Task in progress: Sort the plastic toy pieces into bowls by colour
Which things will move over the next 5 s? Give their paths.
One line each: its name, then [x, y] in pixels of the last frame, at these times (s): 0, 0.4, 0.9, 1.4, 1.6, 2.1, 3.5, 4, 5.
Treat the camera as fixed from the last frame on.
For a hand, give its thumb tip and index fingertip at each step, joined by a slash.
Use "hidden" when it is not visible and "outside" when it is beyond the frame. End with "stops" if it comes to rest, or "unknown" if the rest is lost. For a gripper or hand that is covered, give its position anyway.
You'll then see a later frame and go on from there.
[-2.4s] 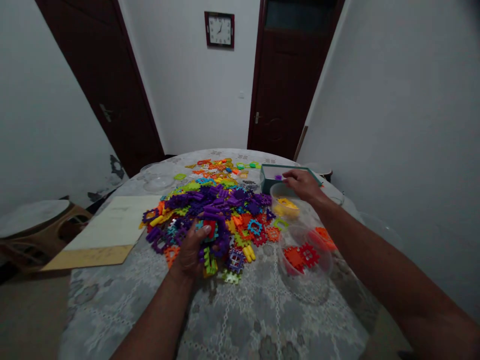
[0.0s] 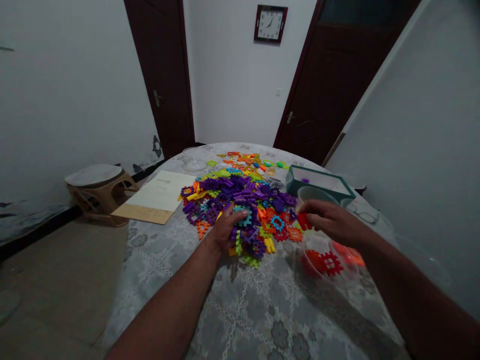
handful of mixed, mostly purple toy pieces: [245, 234] [245, 234] [245, 236] [243, 232] [241, 230] [232, 226] [243, 224] [245, 225] [240, 226]
red toy piece: [304, 220] [318, 258] stops
lime green toy piece: [238, 242] [238, 242] [239, 245] [237, 239] [238, 236] [237, 228] [383, 221] [373, 213] [354, 228]
teal gear toy piece: [243, 216] [244, 216] [243, 214] [241, 213] [238, 212] [229, 207] [239, 207] [241, 208] [239, 211]
left hand: [250, 213]/[245, 208] [252, 215]/[250, 203] [253, 217]/[253, 203] [248, 211]/[247, 196] [245, 208]/[243, 194] [235, 202]/[231, 191] [249, 208]/[244, 194] stops
right hand: [306, 219]/[300, 220] [308, 229]/[298, 227] [266, 220]/[250, 208] [304, 187]/[299, 183] [305, 181]/[301, 171] [239, 242]/[238, 238] [396, 226]/[391, 223] [386, 218]/[383, 216] [255, 251]/[245, 229]

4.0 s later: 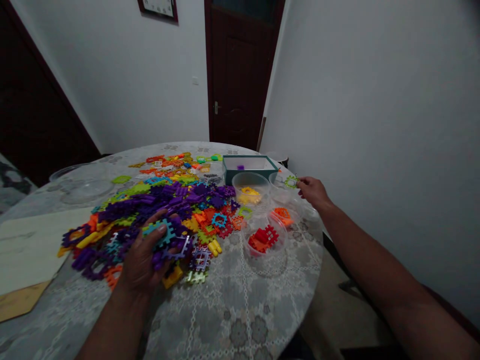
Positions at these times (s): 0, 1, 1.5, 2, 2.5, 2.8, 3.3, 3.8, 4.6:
handful of mixed, mostly purple toy pieces: [172, 250] [165, 255] [167, 257] [164, 256] [166, 259] [167, 260] [171, 257] stops
lime green toy piece: [291, 181] [281, 199] stops
small purple toy piece: hidden hidden [176, 263] [205, 246] hidden hidden hidden hidden hidden
small purple toy piece: hidden hidden hidden hidden hidden hidden [187, 233] [228, 185] hidden
teal gear toy piece: [160, 233] [153, 240] [152, 241] [149, 239] [156, 241] [157, 242] [163, 242] [164, 239] [166, 235]
left hand: [172, 228]/[165, 212] [166, 229]/[166, 213] [164, 230]/[164, 214] [163, 229]/[162, 214] [168, 231]/[170, 215] [167, 231]/[173, 214] [173, 231]/[176, 216] unknown
right hand: [297, 183]/[296, 181] [190, 275]/[170, 257] [177, 266]/[182, 257] [214, 249]/[209, 252] [242, 175]/[237, 167] [192, 234]/[185, 228] [190, 237]/[183, 231] [230, 188]/[229, 187] [181, 243]/[169, 229]

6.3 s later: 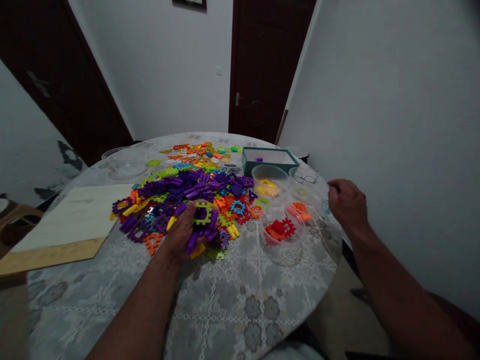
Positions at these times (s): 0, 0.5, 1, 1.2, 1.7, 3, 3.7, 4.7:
handful of mixed, mostly purple toy pieces: [201, 228] [207, 232] [208, 228] [207, 226] [208, 229] [202, 234] [207, 238] [199, 234]
teal gear toy piece: [334, 198] [329, 211] stops
lime green square frame piece: [202, 212] [207, 216] [223, 204] [279, 173] hidden hidden hidden hidden
purple peg toy piece: hidden hidden hidden hidden [211, 219] [256, 161] [264, 185] [262, 180]
left hand: [197, 202]/[209, 205] [201, 205]/[215, 210] [206, 205]/[215, 209] [204, 203]/[212, 206] [203, 204]/[215, 205] [205, 211]/[213, 203] [215, 215]/[224, 213] [200, 204]/[214, 206]
right hand: [333, 189]/[328, 185] [220, 216]/[214, 206] [230, 201]/[230, 201] [284, 171]/[284, 171] [275, 183]/[270, 178] [260, 167]/[257, 164] [222, 220]/[213, 221] [263, 185]/[264, 183]

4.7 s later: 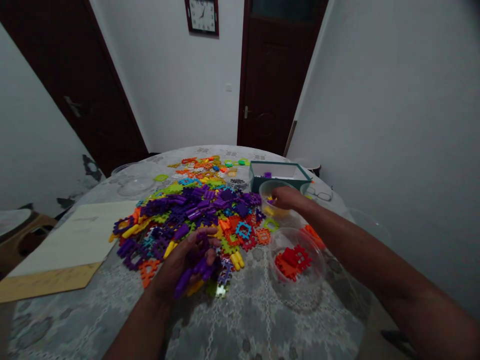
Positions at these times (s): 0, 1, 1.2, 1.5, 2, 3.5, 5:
handful of mixed, mostly purple toy pieces: [197, 270] [196, 269] [197, 268] [199, 267] [197, 269] [212, 276] [206, 269]
clear bowl of red pieces: [295, 260] [295, 260] [295, 260] [295, 260] [295, 260] [286, 252] [283, 243]
left hand: [199, 232]/[215, 232] [196, 240]/[210, 234] [201, 243]/[212, 234] [205, 242]/[215, 234] [203, 243]/[213, 231] [219, 249]/[230, 241] [204, 231]/[221, 237]
right hand: [271, 204]/[272, 202] [268, 209]/[268, 205] [270, 207]/[264, 202] [274, 209]/[262, 200] [276, 204]/[267, 192] [297, 274]/[291, 258] [218, 286]/[207, 278]

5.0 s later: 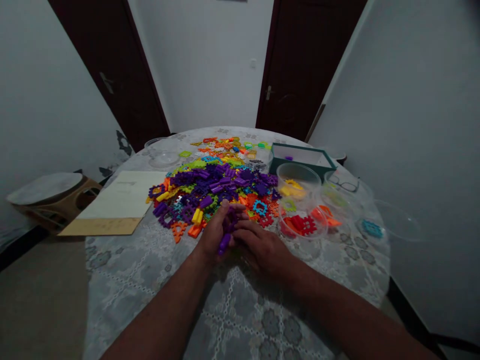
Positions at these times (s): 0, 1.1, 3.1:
handful of mixed, mostly purple toy pieces: [228, 232] [235, 225] [244, 233]
bunch of long purple toy pieces: [224, 243] [258, 240] hidden
left hand: [228, 200]/[242, 208] [236, 204]/[243, 212] [246, 213]/[253, 211]
right hand: [238, 247]/[229, 240] [252, 247]/[249, 238] [252, 242]/[242, 231]

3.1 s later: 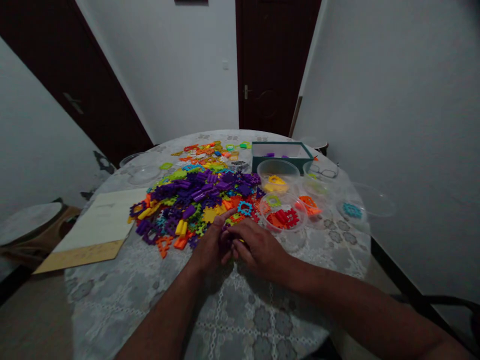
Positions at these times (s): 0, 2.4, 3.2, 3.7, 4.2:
handful of blue, green and orange toy pieces: [244, 211] [250, 216] [239, 221] stops
dark purple square toy piece: hidden [225, 258] [225, 265] [230, 257] [237, 241]
left hand: [225, 219]/[236, 214] [257, 228]/[253, 210] [239, 229]/[242, 218] [239, 227]/[239, 216] [243, 226]/[241, 220]

